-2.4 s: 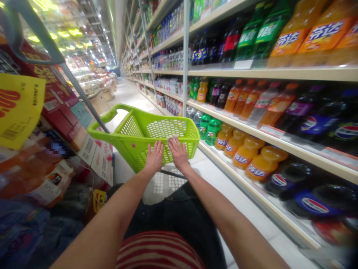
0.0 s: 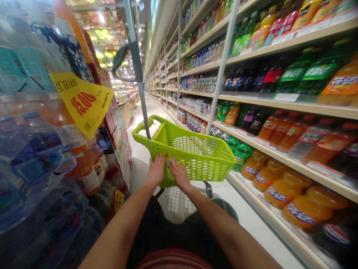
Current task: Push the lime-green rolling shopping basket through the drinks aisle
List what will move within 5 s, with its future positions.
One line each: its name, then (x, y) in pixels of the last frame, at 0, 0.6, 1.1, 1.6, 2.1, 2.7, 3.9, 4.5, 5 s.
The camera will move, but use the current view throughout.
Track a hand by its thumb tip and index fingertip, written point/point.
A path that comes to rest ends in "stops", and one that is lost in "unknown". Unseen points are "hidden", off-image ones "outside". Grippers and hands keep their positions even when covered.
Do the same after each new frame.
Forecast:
small white wipe: (171, 161) (162, 160) (153, 152) (155, 142) (158, 146) (160, 138) (164, 141) (150, 118) (154, 127)
left hand: (161, 169)/(163, 157) (153, 168)/(156, 155) (144, 167)/(146, 153) (145, 164)/(146, 149) (150, 158)/(151, 143) (146, 148)/(145, 135) (153, 151)/(153, 139) (146, 153)/(147, 138) (146, 154)/(147, 138)
right hand: (174, 170)/(167, 164) (166, 169)/(160, 163) (155, 162)/(150, 156) (157, 152)/(152, 145) (164, 153)/(159, 145) (163, 148)/(157, 141) (165, 151)/(161, 143) (156, 130)/(146, 124) (158, 140)/(151, 134)

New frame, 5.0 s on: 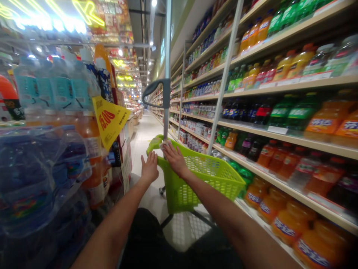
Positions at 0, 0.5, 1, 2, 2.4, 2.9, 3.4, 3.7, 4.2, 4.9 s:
lime-green rolling shopping basket: (194, 176) (194, 175) (194, 176) (195, 174) (195, 175) (195, 172) (195, 171) (195, 171) (194, 170) (192, 169)
small white wipe: (164, 145) (164, 143) (163, 142) (181, 160) (173, 159) (180, 160) (175, 174) (176, 168) (179, 162) (181, 164)
left hand: (154, 169)/(157, 154) (154, 170)/(156, 154) (154, 170)/(156, 154) (155, 170)/(156, 154) (155, 170)/(156, 154) (161, 170)/(160, 154) (160, 169)/(163, 154) (158, 171)/(162, 155) (157, 165)/(158, 153) (162, 167)/(163, 154)
right hand: (168, 157)/(161, 151) (167, 154)/(161, 147) (167, 152)/(159, 146) (182, 170)/(177, 161) (173, 171)/(168, 163) (180, 170)/(175, 162) (177, 184)/(170, 179) (177, 179)/(171, 170) (178, 174)/(173, 165) (179, 168)/(178, 159)

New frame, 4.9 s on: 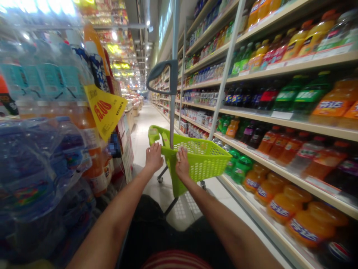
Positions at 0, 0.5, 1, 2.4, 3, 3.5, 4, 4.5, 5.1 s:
lime-green rolling shopping basket: (191, 157) (186, 156) (186, 156) (186, 157) (188, 158) (191, 157) (191, 156) (186, 156) (179, 155)
small white wipe: (180, 152) (167, 146) (166, 146) (165, 146) (160, 145) (165, 145) (168, 144) (172, 145) (172, 145)
right hand: (178, 157)/(176, 148) (168, 154)/(163, 146) (167, 155)/(163, 146) (165, 154)/(160, 146) (160, 154)/(156, 147) (167, 155)/(162, 147) (171, 154)/(165, 147) (173, 154)/(168, 147) (175, 154)/(168, 144)

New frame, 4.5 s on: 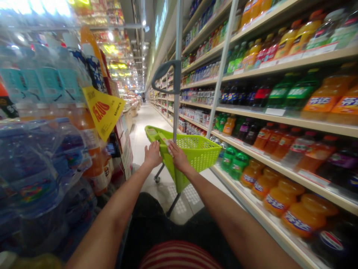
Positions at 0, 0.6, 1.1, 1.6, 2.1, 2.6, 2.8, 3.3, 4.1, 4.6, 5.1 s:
lime-green rolling shopping basket: (183, 154) (176, 153) (168, 152) (163, 153) (163, 153) (163, 154) (164, 154) (167, 154) stops
small white wipe: (169, 143) (169, 143) (170, 142) (176, 141) (182, 139) (186, 140) (187, 140) (183, 141) (189, 140) stops
right hand: (171, 152)/(166, 145) (172, 152)/(166, 143) (172, 151)/(167, 143) (177, 151)/(172, 142) (182, 149)/(177, 142) (185, 150)/(181, 142) (187, 149)/(182, 142) (185, 152)/(179, 144) (187, 150)/(184, 142) stops

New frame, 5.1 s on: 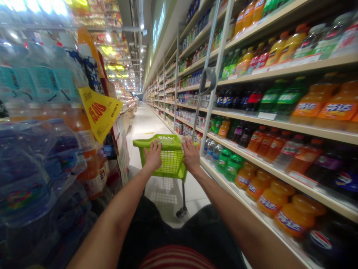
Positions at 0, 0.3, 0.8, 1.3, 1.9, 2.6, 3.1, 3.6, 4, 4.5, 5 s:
small white wipe: (186, 140) (180, 142) (167, 141) (166, 143) (164, 141) (174, 136) (166, 138) (159, 139) (149, 141) (146, 141) (176, 133)
right hand: (185, 152)/(180, 143) (181, 153)/(176, 144) (169, 153)/(163, 146) (168, 153)/(161, 146) (167, 151)/(160, 144) (173, 147)/(168, 138) (169, 148)/(163, 141) (161, 148)/(155, 142) (150, 150)/(146, 144) (146, 150)/(141, 144) (174, 142)/(169, 135)

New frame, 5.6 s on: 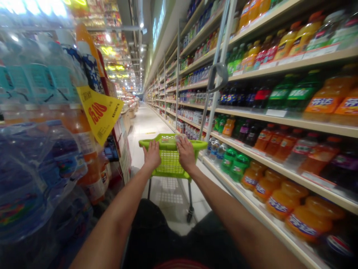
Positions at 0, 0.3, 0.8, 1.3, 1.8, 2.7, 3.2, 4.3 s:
small white wipe: (181, 138) (176, 140) (186, 140) (193, 141) (196, 139) (184, 141) (180, 142) (158, 145)
left hand: (158, 156)/(160, 142) (163, 157)/(167, 143) (171, 157)/(173, 143) (175, 158)/(177, 144) (176, 159)/(177, 145) (188, 151)/(189, 141) (181, 152)/(185, 143) (156, 152)/(161, 144)
right hand: (180, 150)/(173, 142) (178, 151)/(172, 144) (188, 152)/(182, 146) (193, 152)/(187, 144) (195, 151)/(191, 141) (195, 155)/(195, 141) (189, 156)/(187, 142) (193, 159)/(190, 146)

